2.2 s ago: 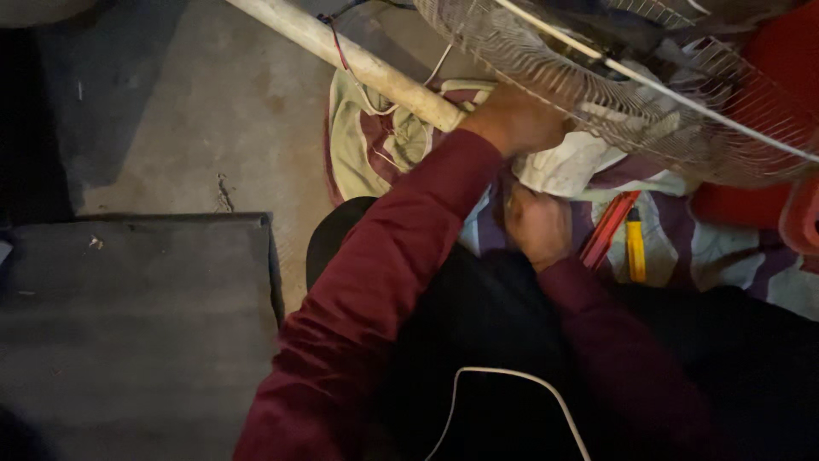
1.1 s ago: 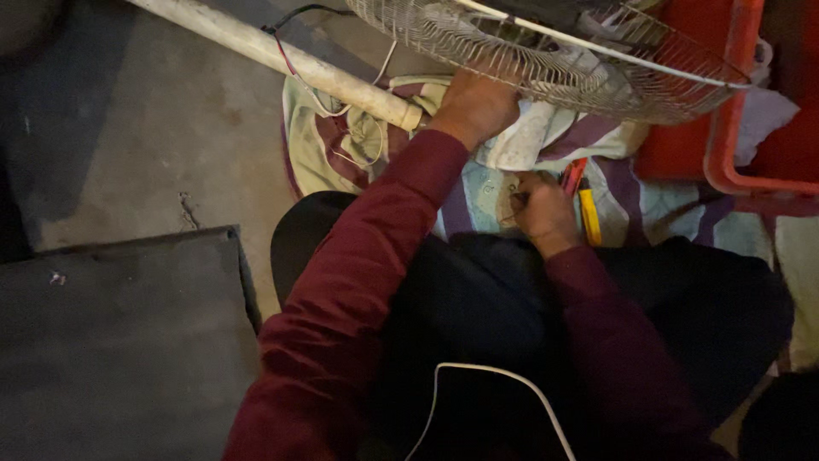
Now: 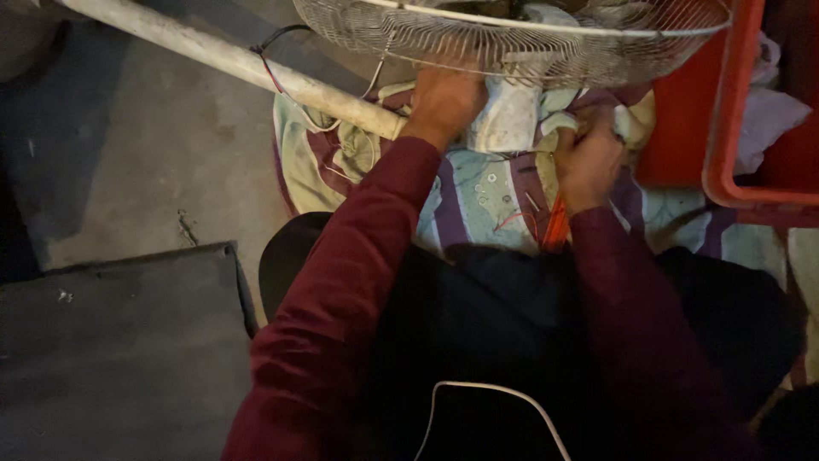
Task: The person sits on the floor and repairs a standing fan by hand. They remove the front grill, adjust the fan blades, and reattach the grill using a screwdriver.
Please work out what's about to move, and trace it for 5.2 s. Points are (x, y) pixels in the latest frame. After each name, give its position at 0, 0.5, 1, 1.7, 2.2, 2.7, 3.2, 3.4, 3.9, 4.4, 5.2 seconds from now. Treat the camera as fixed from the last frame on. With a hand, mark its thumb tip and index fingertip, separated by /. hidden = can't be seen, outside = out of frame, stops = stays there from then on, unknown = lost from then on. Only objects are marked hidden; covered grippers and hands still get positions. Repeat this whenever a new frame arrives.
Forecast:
fan head with wire grill and blue blades: (514, 32) (515, 34) (518, 30) (504, 19) (505, 21) (505, 20) (527, 19) (512, 26) stops
green and maroon striped cloth: (509, 186) (503, 183) (500, 184) (492, 186) (516, 185) (516, 185) (516, 185) (516, 185) (431, 209) (415, 197) (501, 186)
left hand: (478, 78)/(474, 74) (481, 76)/(478, 73) (483, 71)/(483, 61) (469, 64)/(464, 53) (470, 67)/(473, 49) (469, 77)/(468, 63) (488, 90)/(504, 35) (429, 153)/(444, 111) (325, 198)/(298, 156) (258, 158)/(247, 109) (382, 147)/(378, 141)
right hand: (568, 128)/(584, 119) (546, 147)/(555, 141) (534, 153)/(557, 147) (519, 154)/(520, 137) (522, 180)/(520, 162) (523, 188)/(524, 177) (509, 196)/(510, 184) (474, 195)/(475, 180) (361, 224)/(346, 169) (356, 179)/(349, 130) (439, 177)/(447, 164)

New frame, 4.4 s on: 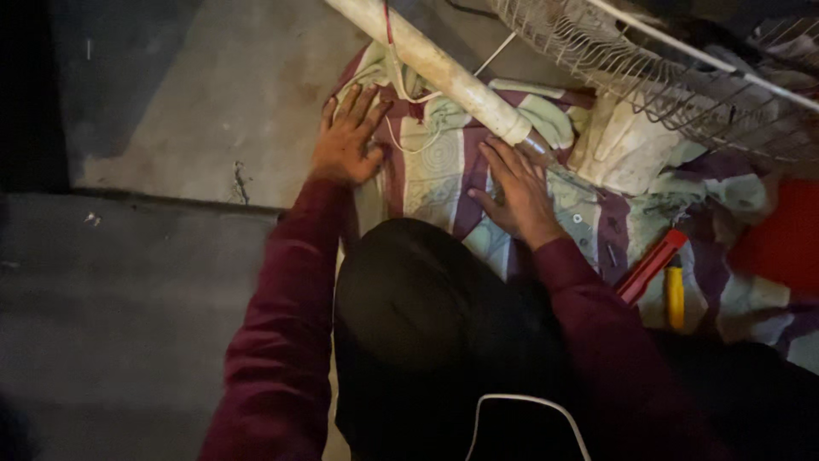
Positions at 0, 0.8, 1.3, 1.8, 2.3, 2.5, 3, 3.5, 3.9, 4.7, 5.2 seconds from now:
white fan stand pole: (416, 51) (416, 51) (416, 51) (416, 51) (416, 51) (416, 51) (416, 51) (416, 51) (416, 51) (436, 74) (443, 87)
green and maroon striped cloth: (591, 228) (629, 233) (622, 224) stops
left hand: (379, 152)/(385, 104) (498, 168)/(492, 161) (563, 185)/(554, 174) (582, 234)/(579, 230) (596, 239)/(606, 221) (599, 243)/(615, 218) (603, 242)/(615, 221) (596, 234)/(601, 220) (591, 230)/(586, 222) (551, 175)/(543, 166) (539, 184)/(532, 165)
right hand: (475, 193)/(484, 146) (552, 209)/(563, 199) (613, 231)/(618, 219) (663, 229)/(662, 211) (656, 243)/(668, 216) (658, 236)/(682, 216) (658, 243)/(684, 237) (667, 240)/(677, 231) (622, 253)/(628, 245) (611, 229)/(629, 195) (610, 234)/(622, 205)

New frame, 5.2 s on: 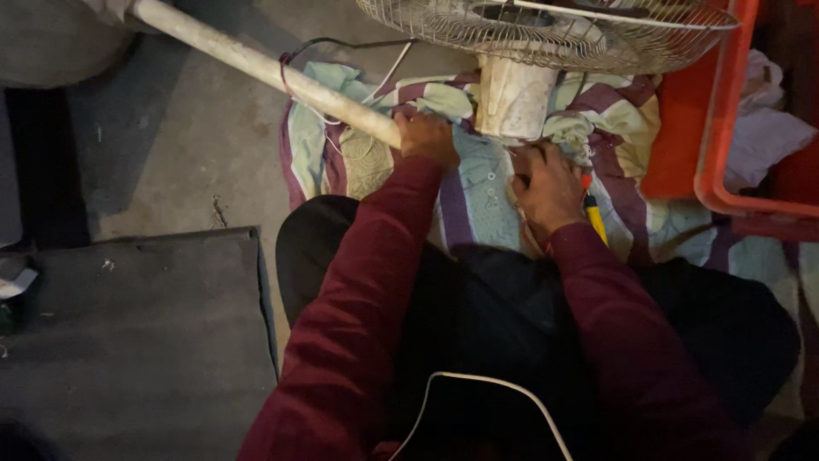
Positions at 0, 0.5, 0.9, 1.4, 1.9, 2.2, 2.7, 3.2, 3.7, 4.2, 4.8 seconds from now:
red utility knife: (585, 182) (585, 182) (585, 182) (585, 182) (585, 182) (585, 182) (554, 185) (545, 195) (558, 152) (544, 159) (537, 144)
green and maroon striped cloth: (499, 183) (493, 181) (492, 181) (520, 177) (526, 171) (516, 191) stops
left hand: (445, 148)/(439, 132) (460, 169)/(460, 123) (462, 152)/(462, 128) (494, 185)/(493, 160) (512, 202)/(510, 185) (514, 196)/(516, 182) (514, 203)/(519, 184) (522, 203)/(516, 183) (525, 180)/(523, 149) (528, 134)/(527, 126) (509, 130)/(520, 121)
right hand: (513, 182)/(519, 152) (502, 194)/(518, 139) (507, 190)/(529, 146) (563, 171)/(557, 152) (598, 166)/(604, 163) (575, 184)/(587, 175) (541, 196)/(565, 197) (534, 197)/(559, 194) (536, 156)/(543, 151) (542, 145)/(527, 139) (534, 147)/(520, 140)

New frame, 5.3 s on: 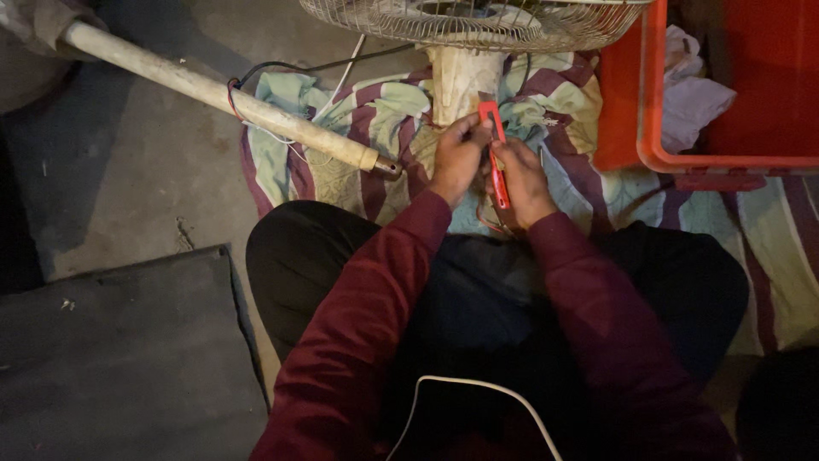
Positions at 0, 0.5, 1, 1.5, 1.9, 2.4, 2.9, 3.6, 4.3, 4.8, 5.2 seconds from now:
red utility knife: (494, 154) (496, 152) (484, 132) (495, 142) (493, 135) (508, 126) (507, 132) (499, 127) (489, 118) (498, 124) (503, 117)
left hand: (487, 125)/(492, 121) (488, 124)/(491, 119) (468, 108)/(470, 100) (488, 117)/(486, 104) (480, 112)/(480, 101) (508, 148)/(492, 105) (500, 135)/(500, 108) (489, 127)/(488, 102) (485, 119)/(483, 97) (490, 121)/(491, 104) (497, 124)/(496, 106)
right hand: (497, 141)/(490, 151) (500, 150)/(492, 148) (494, 147)/(485, 153) (499, 143)/(485, 147) (497, 144)/(482, 147) (523, 134)/(507, 131) (515, 135)/(502, 153) (500, 147)/(490, 124) (503, 135)/(491, 144) (496, 142)/(484, 136) (513, 128)/(494, 135)

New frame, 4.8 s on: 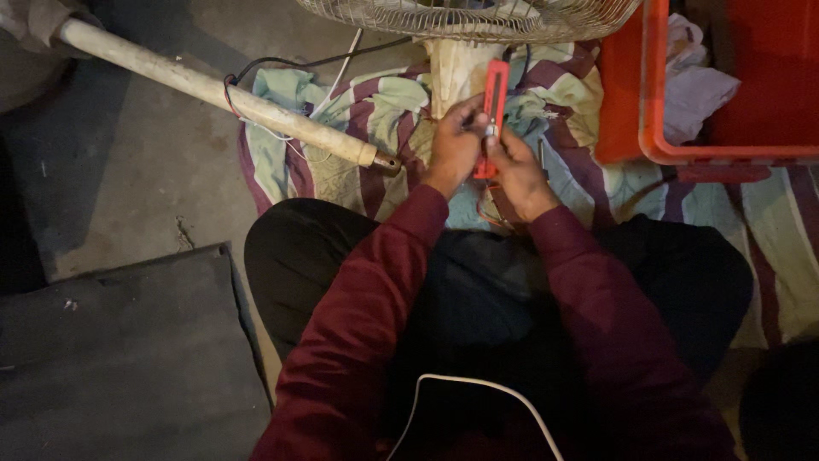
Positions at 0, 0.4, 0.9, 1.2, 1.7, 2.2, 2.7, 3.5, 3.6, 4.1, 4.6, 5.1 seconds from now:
fan head with wire grill and blue blades: (468, 10) (468, 10) (468, 10) (468, 10) (468, 10) (468, 10) (468, 10) (468, 10) (468, 10) (468, 10) (466, 25) (470, 72)
red utility knife: (491, 118) (496, 111) (499, 112) (500, 121) (500, 124) (510, 109) (536, 114) (694, 96) (728, 79) (706, 97) stops
left hand: (485, 115)/(486, 97) (492, 117)/(491, 99) (495, 122)/(498, 110) (491, 123)/(493, 111) (488, 127)/(486, 105) (479, 135)/(469, 90) (479, 139)/(473, 88) (521, 148)/(535, 100) (520, 152)/(541, 107) (518, 130)/(554, 87) (496, 63)/(463, 32) (456, 238)/(436, 213)
right hand: (492, 136)/(480, 130) (508, 121)/(490, 129) (508, 118)/(491, 130) (524, 113)/(492, 123) (510, 120)/(492, 127) (507, 123)/(517, 100) (535, 132)/(547, 128) (671, 128)/(728, 96) (700, 104)/(764, 68) (589, 105)/(625, 67) (533, 54)/(561, 35) (502, 234)/(529, 216)

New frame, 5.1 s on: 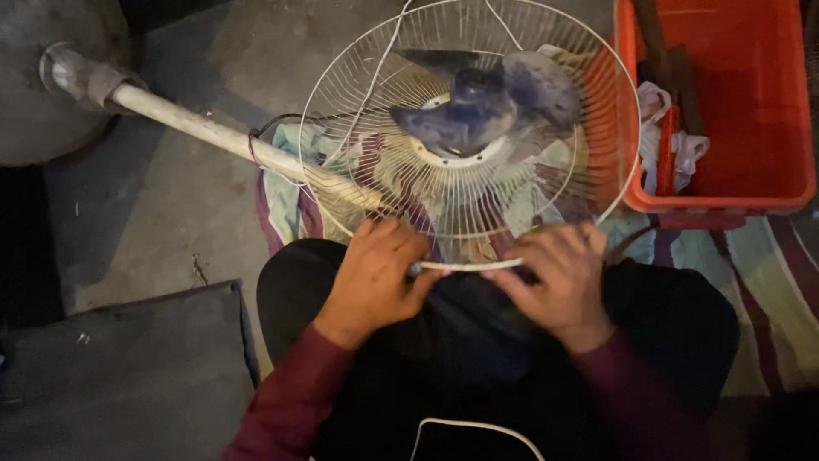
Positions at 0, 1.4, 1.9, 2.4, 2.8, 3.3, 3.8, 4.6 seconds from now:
fan head with wire grill and blue blades: (463, 128) (464, 156) (469, 147) (464, 147) (468, 151) (473, 151) (465, 147) (465, 148)
left hand: (445, 275)/(428, 251) (460, 143)/(461, 108) (462, 122)/(463, 91) (461, 118)/(459, 88) (467, 125)/(466, 92) (467, 134)/(469, 97) stops
right hand: (488, 272)/(512, 257) (579, 209)/(616, 158) (568, 232)/(627, 161) (563, 242)/(620, 174) (566, 240)/(623, 176) (596, 215)/(638, 161) (588, 216)/(615, 174) (606, 181)/(615, 161)

